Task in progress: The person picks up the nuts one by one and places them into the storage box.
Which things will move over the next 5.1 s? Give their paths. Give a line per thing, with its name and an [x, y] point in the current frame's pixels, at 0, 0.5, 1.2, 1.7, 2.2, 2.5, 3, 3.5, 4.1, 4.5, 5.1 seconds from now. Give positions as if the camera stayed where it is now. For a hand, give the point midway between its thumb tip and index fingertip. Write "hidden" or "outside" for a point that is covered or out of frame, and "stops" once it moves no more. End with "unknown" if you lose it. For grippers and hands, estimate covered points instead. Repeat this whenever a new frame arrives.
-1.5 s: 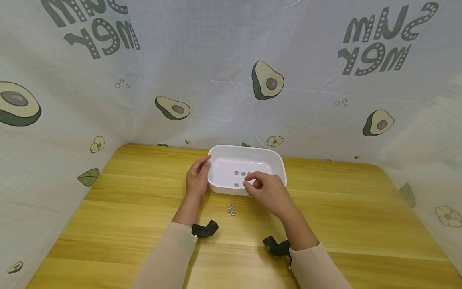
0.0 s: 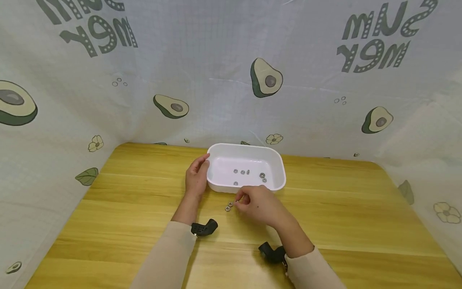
small silver hex nut: [235, 204] [251, 178] [250, 165] hidden hidden hidden hidden hidden hidden hidden hidden
small silver hex nut: [230, 205] [230, 205] [230, 205] [230, 205] [230, 205] [230, 205] [230, 205] [230, 205] [233, 207] [241, 194] [251, 171]
right hand: [245, 206] [261, 180] [260, 165] [261, 166] [257, 170] [252, 178] [240, 201] [239, 209] [242, 211] [251, 198] [260, 175]

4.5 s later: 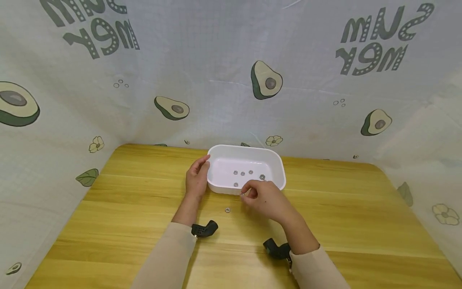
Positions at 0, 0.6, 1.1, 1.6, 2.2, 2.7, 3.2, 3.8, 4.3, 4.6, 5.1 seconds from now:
small silver hex nut: [241, 195] [251, 173] [251, 172] [251, 172] hidden hidden hidden hidden hidden hidden hidden
small silver hex nut: [227, 210] [227, 210] [227, 210] [227, 210] [227, 210] [227, 210] [227, 210] [229, 213] [236, 201] [249, 184] [251, 174]
right hand: [251, 199] [260, 176] [259, 175] [260, 174] [254, 179] [243, 194] [236, 211] [237, 216] [246, 203] [258, 187] [259, 178]

